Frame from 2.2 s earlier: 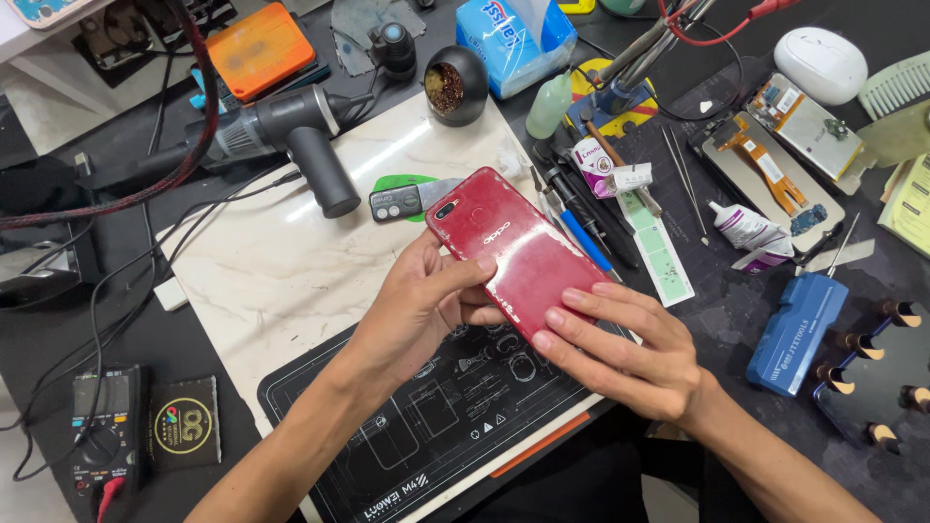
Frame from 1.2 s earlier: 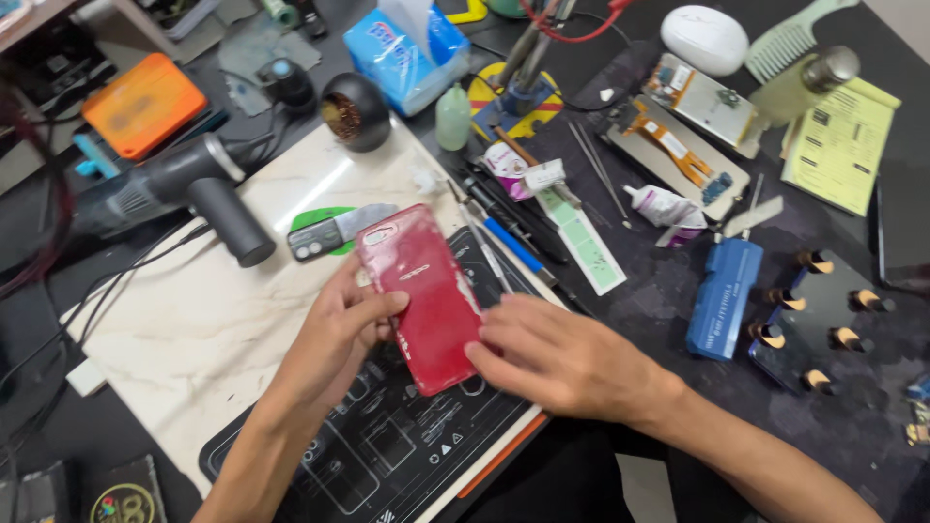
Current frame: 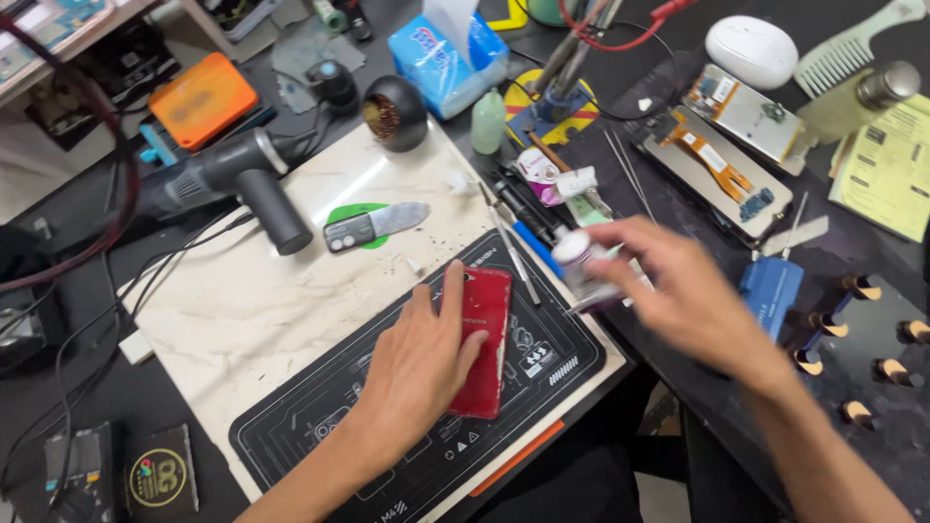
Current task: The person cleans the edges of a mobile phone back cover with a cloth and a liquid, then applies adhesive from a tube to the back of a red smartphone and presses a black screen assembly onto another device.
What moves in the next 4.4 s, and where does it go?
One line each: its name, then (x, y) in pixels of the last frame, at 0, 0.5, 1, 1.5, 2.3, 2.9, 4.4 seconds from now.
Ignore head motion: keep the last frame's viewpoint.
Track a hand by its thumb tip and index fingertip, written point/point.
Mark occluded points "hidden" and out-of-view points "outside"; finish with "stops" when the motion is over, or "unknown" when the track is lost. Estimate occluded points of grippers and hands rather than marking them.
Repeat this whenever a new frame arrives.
white and purple glue tube: (584, 261) (395, 267) (381, 265) (400, 270) (380, 351) (357, 266) hidden
crumpled white tissue: (459, 182) (459, 182) (450, 217) (430, 249) (428, 310) (468, 197) hidden
black handheld vacuum blower: (232, 164) (232, 164) (232, 164) (232, 164) (232, 164) (232, 164) (309, 177)
left hand: (482, 333)/(452, 257) (422, 278)/(427, 251) (400, 278)/(400, 249) (406, 290)/(400, 259) (399, 364)/(446, 356) (363, 290)/(345, 261) (228, 255)/(199, 175)
right hand: (594, 264)/(581, 237) (468, 200)/(465, 176) (458, 224)/(460, 216) (437, 266)/(418, 239) (442, 303)/(431, 303) (470, 207)/(463, 199) (333, 255)/(325, 235)

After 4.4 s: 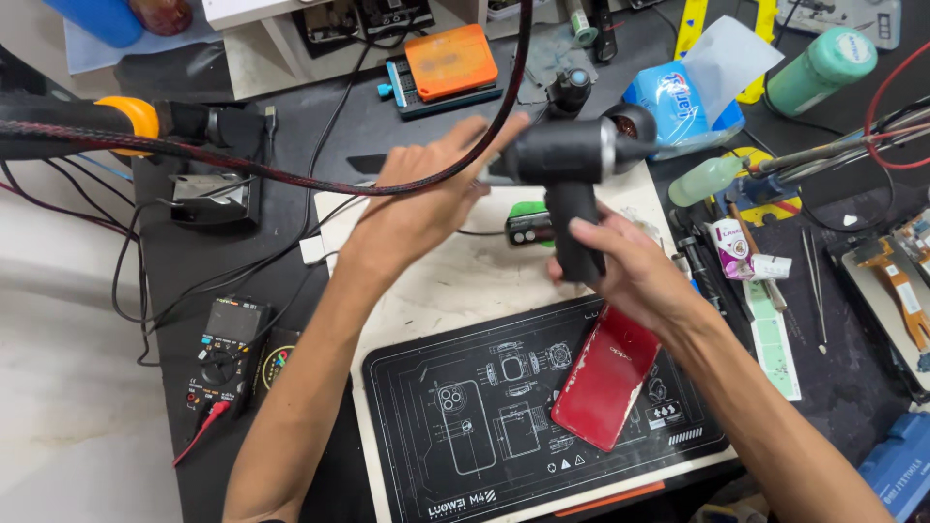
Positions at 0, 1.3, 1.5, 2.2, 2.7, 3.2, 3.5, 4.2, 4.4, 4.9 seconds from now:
black handheld vacuum blower: (559, 153) (649, 252) (649, 251) (657, 218) (653, 214) (637, 195) (613, 164) (576, 179) (576, 180) (580, 186)
black charging cable: (477, 232) (477, 232) (477, 232) (477, 232) (477, 232) (477, 232) (477, 232) (477, 232) (381, 276) (381, 279)
left hand: (482, 188)/(516, 113) (529, 242)/(632, 190) (528, 239)/(631, 188) (528, 229)/(627, 167) (528, 230)/(620, 166) (520, 221)/(595, 140) (506, 213)/(563, 125) (506, 234)/(535, 152) (502, 240)/(534, 154) (510, 242)/(541, 158)
right hand: (575, 228)/(553, 207) (632, 296)/(597, 272) (633, 293)/(596, 270) (615, 257)/(613, 307) (611, 253)/(618, 304) (599, 252)/(595, 274) (596, 270)/(649, 225) (592, 270)/(571, 246) (588, 270)/(575, 242) (583, 277)/(581, 258)

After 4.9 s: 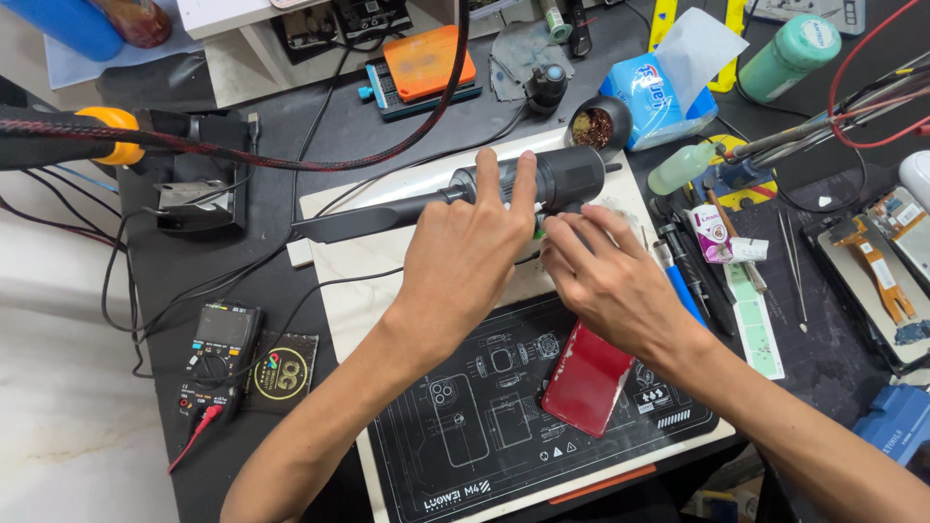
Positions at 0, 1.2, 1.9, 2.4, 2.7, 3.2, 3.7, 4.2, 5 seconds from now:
white and purple glue tube: hidden (528, 206) hidden hidden hidden hidden hidden (443, 162) hidden
black handheld vacuum blower: (555, 177) (613, 162) (611, 161) (590, 162) (580, 153) (576, 145) (536, 138) (526, 134) (516, 127)
black charging cable: (363, 276) (430, 274) stops
left hand: (490, 235)/(515, 151) (535, 215)/(559, 136) (533, 209)/(551, 129) (517, 200)/(542, 116) (506, 192)/(530, 106) (504, 183)/(527, 107) (474, 180)/(485, 110) (471, 173)/(485, 99) (459, 164)/(476, 89)
right hand: (563, 267)/(560, 248) (596, 206)/(593, 245) (580, 213)/(586, 239) (563, 225)/(586, 244) (549, 216)/(571, 234) (542, 193)/(550, 194) (514, 181)/(514, 189) (507, 170)/(519, 185) (488, 161)/(500, 178)

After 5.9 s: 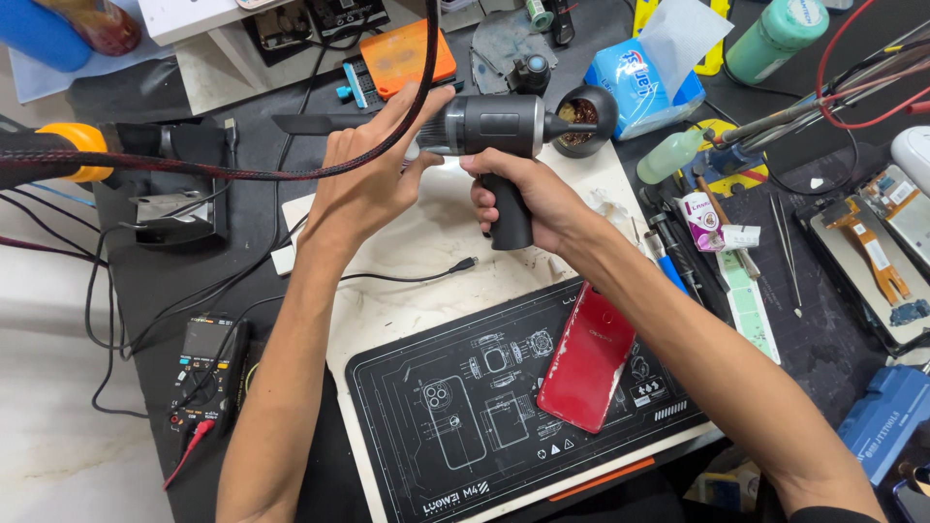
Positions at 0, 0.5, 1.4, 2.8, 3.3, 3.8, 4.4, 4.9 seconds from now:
white and purple glue tube: hidden hidden (401, 143) (586, 257) (586, 266) stops
black handheld vacuum blower: (490, 125) (488, 125) (459, 136) stops
small white glue cap: hidden hidden (569, 262) (634, 241) (640, 258) (630, 262) (638, 258) (637, 259)
left hand: (432, 159)/(450, 81) (435, 158)/(453, 80) (425, 163)/(410, 86) (612, 269)/(594, 247) (599, 284)/(584, 253) stops
right hand: (470, 159)/(475, 172) (471, 166)/(478, 177) (584, 252)/(556, 222) (650, 252)/(650, 227) (653, 270)/(658, 242) (645, 276)/(652, 245) (655, 270)/(661, 241) (651, 273)/(657, 239)

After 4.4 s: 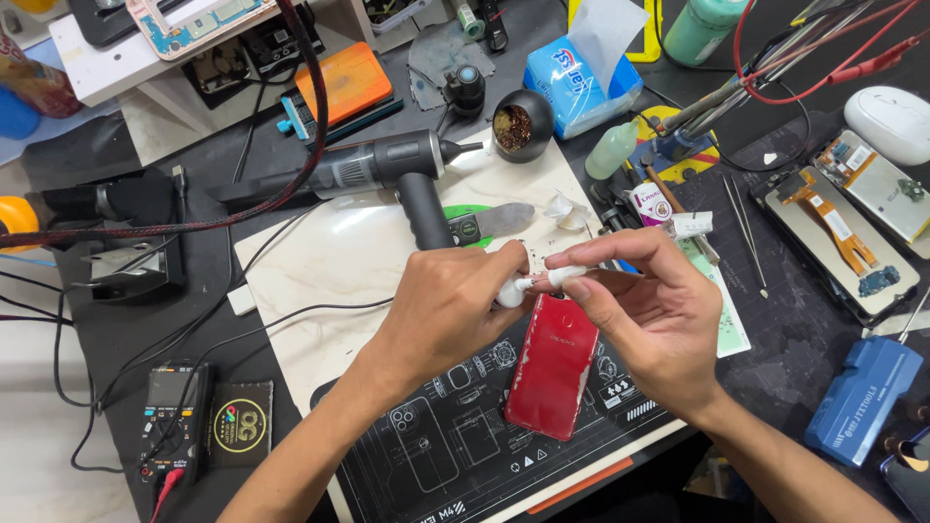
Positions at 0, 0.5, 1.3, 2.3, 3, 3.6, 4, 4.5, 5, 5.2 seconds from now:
white and purple glue tube: (511, 292) (510, 290) (502, 279) hidden (773, 271) stops
small white glue cap: (565, 273) (563, 276) hidden hidden (793, 306) stops
black-screen phone with blue frame: hidden hidden outside outside outside outside (903, 473) (758, 339) (715, 309) (701, 308)
black and tan screw clamp: hidden hidden hidden hidden outside outside outside (780, 281) (720, 257) (707, 254)
black and tan screw clamp: hidden hidden outside outside outside outside (886, 467) (726, 351) (688, 326) (681, 325)
black and tan screw clamp: (904, 453) (904, 453) (904, 453) (904, 453) (904, 453) (886, 477) (812, 498) (688, 402) (663, 377) (657, 377)
black and tan screw clamp: hidden hidden hidden hidden outside outside outside (901, 303) (816, 259) (821, 251)
black and tan screw clamp: hidden hidden hidden hidden outside outside outside (830, 358) (775, 313) (764, 308)
black and tan screw clamp: hidden hidden hidden hidden outside outside outside (822, 421) (760, 371) (755, 369)
left hand: (529, 299)/(516, 268) (533, 299)/(511, 270) (522, 292)/(507, 229) (761, 309)/(799, 282) outside outside outside (820, 333)/(807, 298) (754, 295)/(762, 288) (740, 290)/(740, 277)
right hand: (581, 285)/(584, 255) (576, 289)/(577, 254) (524, 290)/(547, 268) outside outside outside outside (905, 311)/(922, 322) (817, 259)/(853, 267) (828, 278)/(861, 250)

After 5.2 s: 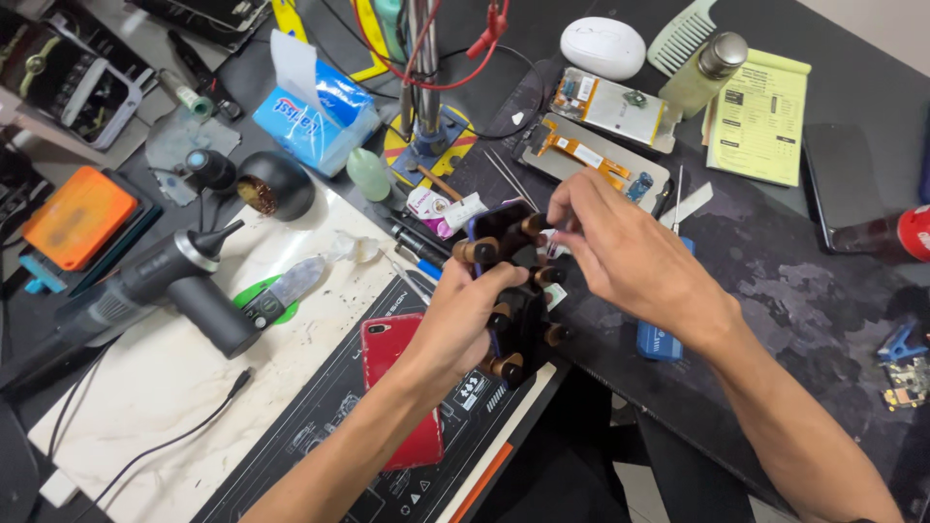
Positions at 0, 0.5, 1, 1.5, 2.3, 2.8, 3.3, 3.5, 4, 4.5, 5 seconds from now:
black-screen phone with blue frame: (513, 291) (514, 299) (490, 283) (492, 280) (463, 249) (465, 249) (473, 259) (480, 261) (477, 262) (501, 292) (524, 319)
black and tan screw clamp: (478, 251) (481, 243) (449, 232) (455, 233) (409, 209) (415, 217) (420, 217) (431, 217) (423, 208) (465, 230) (502, 257)
black and tan screw clamp: (497, 317) (493, 315) (468, 300) (477, 300) (441, 278) (451, 281) (457, 276) (460, 283) (446, 280) (467, 300) (506, 326)
black and tan screw clamp: (506, 369) (501, 374) (485, 355) (494, 352) (471, 328) (476, 329) (488, 325) (484, 338) (465, 336) (472, 359) (497, 383)
black and tan screw clamp: (536, 224) (558, 218) hidden hidden (584, 215) (584, 215) (584, 215) (584, 215) (584, 215) (584, 215) hidden
black and tan screw clamp: (548, 275) (561, 286) (535, 265) (536, 258) (583, 254) (613, 251) (613, 251) (613, 251) (613, 251) (613, 251) hidden
black and tan screw clamp: (555, 336) (564, 349) (551, 327) (546, 319) (539, 286) (533, 282) (546, 286) (554, 294) (582, 239) (568, 191) (563, 200)
left hand: (519, 269)/(515, 258) (524, 276)/(540, 242) (498, 255)/(515, 220) (501, 253)/(512, 218) (467, 229)/(481, 172) (473, 230)/(480, 174) (476, 228)/(481, 184) (487, 233)/(503, 189) (484, 234)/(507, 185) (505, 279)/(545, 231) (541, 303)/(551, 269)
right hand: (556, 242)/(567, 208) (577, 234)/(568, 215) (573, 229)/(595, 213) (541, 285)/(550, 244) (588, 260)/(606, 239) (542, 305)/(548, 263) (566, 310)/(553, 288) (575, 311)/(564, 291) (598, 257)/(598, 240) (573, 201)/(573, 182) (527, 264)/(551, 254)

